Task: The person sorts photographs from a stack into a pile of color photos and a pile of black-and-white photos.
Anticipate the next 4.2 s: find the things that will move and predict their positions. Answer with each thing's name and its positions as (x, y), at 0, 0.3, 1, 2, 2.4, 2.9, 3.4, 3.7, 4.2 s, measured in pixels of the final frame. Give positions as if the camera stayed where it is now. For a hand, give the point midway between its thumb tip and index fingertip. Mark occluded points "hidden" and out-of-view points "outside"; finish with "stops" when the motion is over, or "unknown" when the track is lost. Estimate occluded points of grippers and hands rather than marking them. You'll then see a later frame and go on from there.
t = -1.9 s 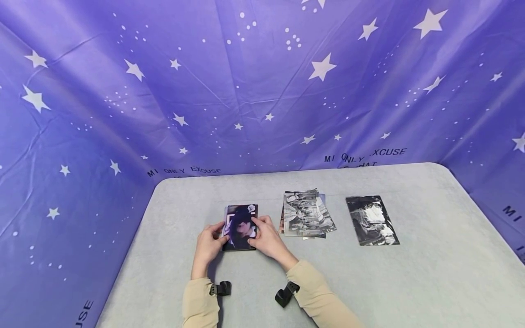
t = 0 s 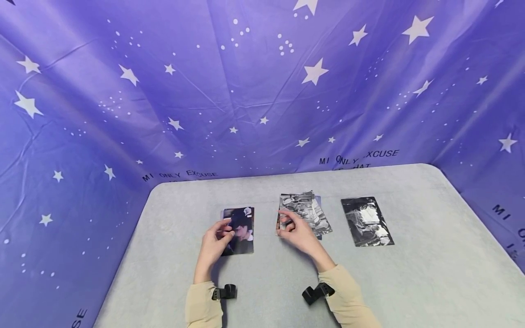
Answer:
black-and-white group photo: (298, 214) (298, 214) (298, 214) (298, 214) (298, 214) (298, 216) (304, 220) (303, 222) (303, 224)
left hand: (235, 228) (240, 228) (251, 228) (274, 225) (281, 226) (285, 226) (287, 228) stops
right hand: (282, 224) (288, 222) (300, 220) (313, 219) (317, 218) (318, 220) (323, 221) stops

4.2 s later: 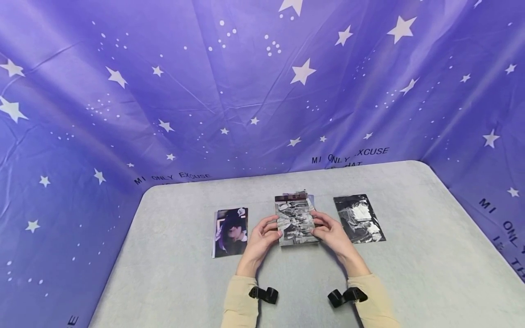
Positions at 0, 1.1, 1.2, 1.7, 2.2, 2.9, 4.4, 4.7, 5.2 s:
black-and-white group photo: (296, 223) (316, 222) (320, 222) (337, 222) (350, 221) (358, 218) stops
left hand: (284, 227) (305, 224) (309, 224) (326, 222) (341, 222) (351, 220) (346, 228) (342, 233) (328, 232)
right hand: (316, 224) (336, 223) (340, 222) (355, 221) (368, 218) (375, 215) (374, 216) (377, 215) (371, 214)

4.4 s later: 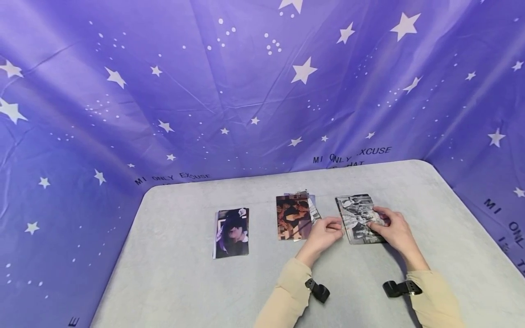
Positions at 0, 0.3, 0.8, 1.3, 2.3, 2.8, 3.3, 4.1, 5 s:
orange-toned color photo: (294, 217) (294, 217) (294, 217) (294, 217) (294, 217) (293, 216) (292, 218) (288, 223) (270, 224)
left hand: (348, 228) (344, 234) (330, 233) (316, 232) (280, 225) (278, 222) (281, 223) (279, 224) (261, 225)
right hand: (376, 216) (379, 216) (373, 214) (354, 220) (326, 223) (318, 219) (318, 219) (306, 222) (286, 222)

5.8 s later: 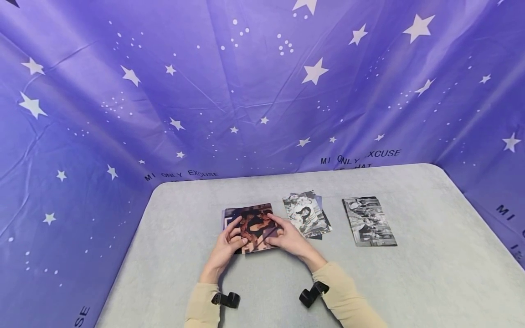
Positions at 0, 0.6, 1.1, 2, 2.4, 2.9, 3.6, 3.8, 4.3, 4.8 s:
orange-toned color photo: (255, 228) (244, 231) (240, 231) stops
left hand: (247, 230) (234, 232) (228, 233) (227, 232) (227, 233) (226, 231) (228, 227) (232, 227) (245, 227) (259, 226)
right hand: (271, 229) (258, 231) (251, 232) (249, 233) (250, 233) (250, 234) (265, 231) (273, 229) (292, 225) (309, 222)

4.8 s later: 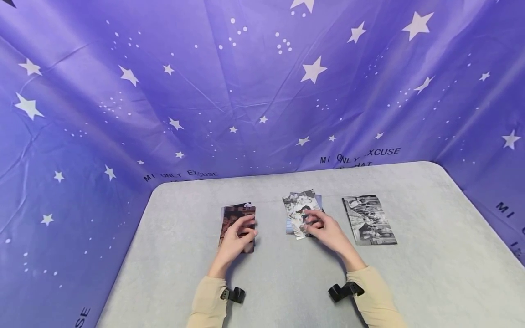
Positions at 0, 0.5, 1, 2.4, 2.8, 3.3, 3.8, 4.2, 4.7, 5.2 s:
black-and-white photo of a woman: (305, 214) (305, 214) (305, 215) (310, 221) (316, 222) (326, 219) (340, 220) (352, 221) (363, 220) (367, 219)
left hand: (259, 226) (275, 221) (294, 226) (300, 226) (305, 223) (315, 221) (329, 222) (341, 222) (355, 223) (360, 224)
right hand: (309, 221) (322, 215) (326, 216) (327, 222) (334, 221) (344, 218) (358, 218) (370, 217) (382, 217) (385, 216)

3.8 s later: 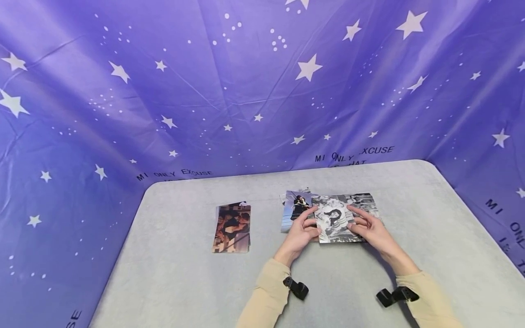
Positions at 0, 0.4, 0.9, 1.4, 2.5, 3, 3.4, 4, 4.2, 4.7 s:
black-and-white photo of a woman: (335, 219) (346, 219) (357, 218) stops
left hand: (324, 220) (336, 221) (350, 221) (355, 222) (351, 223) (332, 224) (321, 222) (306, 221) (301, 221) (289, 217)
right hand: (353, 216) (364, 215) (376, 214) (379, 214) (377, 216) (376, 211) (364, 214) (354, 216) (350, 218) (337, 221)

